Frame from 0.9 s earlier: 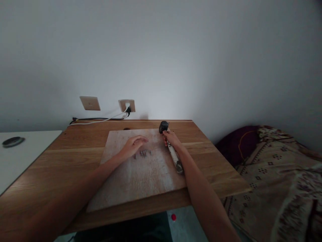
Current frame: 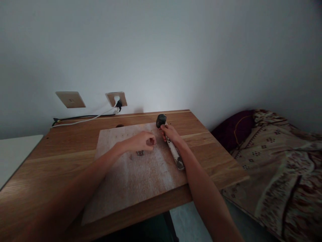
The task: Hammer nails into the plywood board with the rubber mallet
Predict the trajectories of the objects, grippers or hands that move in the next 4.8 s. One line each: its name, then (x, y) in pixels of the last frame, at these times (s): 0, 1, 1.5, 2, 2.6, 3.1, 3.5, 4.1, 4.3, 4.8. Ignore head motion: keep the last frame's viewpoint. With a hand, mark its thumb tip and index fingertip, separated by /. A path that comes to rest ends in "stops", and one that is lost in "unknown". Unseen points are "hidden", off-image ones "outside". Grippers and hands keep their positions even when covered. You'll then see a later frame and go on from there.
left hand: (150, 148)/(153, 148) (155, 128)/(157, 129) (155, 131)/(159, 128) (157, 130)/(160, 126) (157, 131)/(159, 123) (157, 131)/(159, 123) (157, 131)/(159, 123) (158, 131)/(159, 123) (158, 131)/(159, 124) (148, 153)/(151, 149)

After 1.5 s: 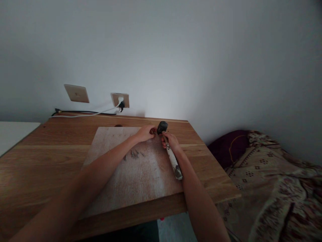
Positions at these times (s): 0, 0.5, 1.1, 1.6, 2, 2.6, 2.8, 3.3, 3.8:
left hand: (152, 136)/(157, 134) (155, 135)/(158, 131) (154, 136)/(158, 129) (155, 136)/(158, 129) (155, 136)/(158, 129) (155, 135)/(157, 128) (156, 136)/(157, 129) (142, 155)/(146, 152) (147, 144)/(148, 145)

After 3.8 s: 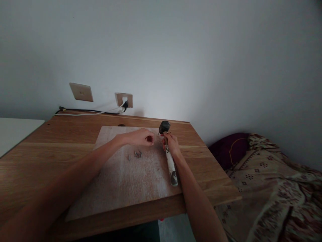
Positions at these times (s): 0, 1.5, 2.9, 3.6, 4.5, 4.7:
rubber mallet with white handle: (168, 149) (165, 149) (164, 150) (164, 150) (165, 143) (157, 144)
left hand: (150, 144)/(151, 145) (153, 132)/(153, 133) (152, 135)/(154, 128) (147, 137)/(152, 132) (144, 133)/(147, 133) (143, 135)/(147, 134)
right hand: (163, 131)/(161, 136) (160, 131)/(158, 135) (159, 133)/(155, 136) (159, 134)/(155, 136) (161, 127)/(156, 129) (157, 126)/(152, 128)

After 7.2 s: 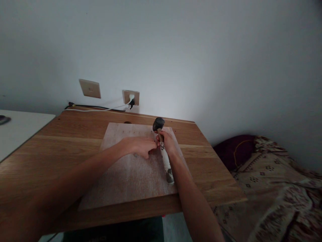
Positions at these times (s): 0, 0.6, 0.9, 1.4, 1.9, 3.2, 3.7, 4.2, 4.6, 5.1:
left hand: (146, 155)/(146, 154) (144, 130)/(146, 129) (144, 132)/(147, 131) (145, 133)/(147, 129) (145, 133)/(149, 126) (145, 137)/(146, 132) (142, 155)/(141, 156) (141, 128)/(140, 127) (140, 132)/(141, 130) (138, 132)/(140, 131)
right hand: (158, 130)/(154, 133) (159, 129)/(155, 132) (158, 130)/(154, 132) (153, 132)/(150, 134) (151, 133)/(149, 135) (155, 132)/(152, 133) stops

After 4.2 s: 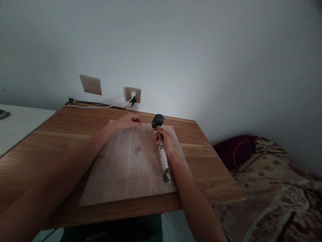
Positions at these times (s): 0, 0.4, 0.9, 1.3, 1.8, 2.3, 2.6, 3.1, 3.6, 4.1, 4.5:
rubber mallet with white handle: (161, 145) (161, 145) (161, 145) (160, 143) (151, 143) (149, 146) (149, 146) (149, 147) (152, 143) stops
left hand: (142, 125)/(141, 125) (141, 130)/(142, 128) (139, 130)/(141, 129) (140, 131)/(141, 130) (140, 131)/(144, 124) (142, 132)/(145, 123) (142, 132)/(146, 122) (142, 132)/(146, 123) (140, 142)/(140, 136) (137, 151)/(140, 149) (133, 136)/(136, 137)
right hand: (157, 129)/(154, 130) (157, 129)/(154, 131) (157, 128)/(153, 131) (155, 125)/(151, 129) (147, 127)/(144, 129) (144, 130)/(141, 132) (143, 130)/(141, 132) (143, 130)/(141, 132) (150, 127)/(147, 128) (151, 127)/(147, 128) (153, 127)/(149, 126)

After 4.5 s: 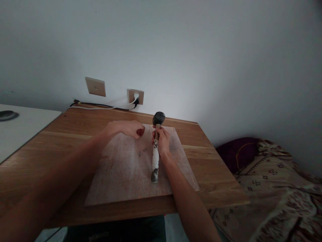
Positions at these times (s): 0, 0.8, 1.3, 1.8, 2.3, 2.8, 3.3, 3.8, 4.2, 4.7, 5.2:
rubber mallet with white handle: (156, 144) (155, 144) (148, 146) (149, 146) (148, 147) (148, 148) (149, 148) (158, 143) (158, 144) (156, 144) (154, 145)
left hand: (136, 137)/(139, 138) (137, 131)/(142, 129) (139, 132)/(140, 129) (140, 132)/(141, 126) (140, 132)/(142, 125) (138, 131)/(142, 125) (140, 132)/(143, 126) (140, 145)/(144, 146) (141, 150)/(143, 154) (134, 127)/(135, 127) (133, 130)/(134, 130)
right hand: (156, 128)/(152, 128) (154, 128)/(150, 129) (144, 130)/(143, 132) (143, 129)/(141, 132) (141, 130)/(139, 133) (141, 130)/(139, 133) (141, 129)/(139, 133) (155, 125)/(151, 127) (155, 125)/(150, 127) (153, 125)/(148, 128) (149, 127)/(145, 130)

